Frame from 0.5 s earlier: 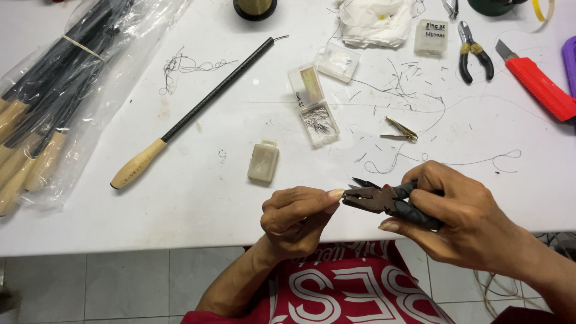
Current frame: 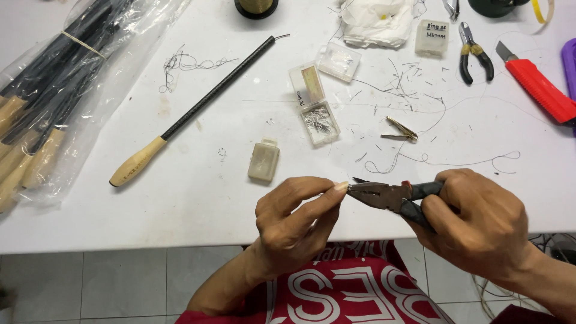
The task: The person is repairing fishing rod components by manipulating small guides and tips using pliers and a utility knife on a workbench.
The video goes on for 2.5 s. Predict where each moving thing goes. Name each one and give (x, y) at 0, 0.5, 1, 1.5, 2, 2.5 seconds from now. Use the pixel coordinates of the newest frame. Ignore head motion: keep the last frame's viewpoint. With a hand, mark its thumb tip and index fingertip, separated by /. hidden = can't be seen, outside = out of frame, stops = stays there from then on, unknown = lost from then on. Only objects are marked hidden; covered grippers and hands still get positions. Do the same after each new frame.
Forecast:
rusty pliers with dark handles: (396, 198) (393, 215) (394, 203) (393, 216) (397, 216) (406, 208)
thin metal wire piece: (347, 189) (335, 191) (340, 197) (340, 195) (344, 193) (332, 182)
left hand: (336, 189)/(342, 187) (338, 200)/(340, 205) (337, 197)/(338, 200) (340, 200)/(343, 203) (345, 202)/(351, 202) (331, 182)/(326, 173)
right hand: (412, 192)/(446, 219) (387, 242)/(428, 241) (384, 218)/(429, 220) (384, 242)/(423, 240) (405, 227)/(387, 218) (413, 215)/(403, 212)

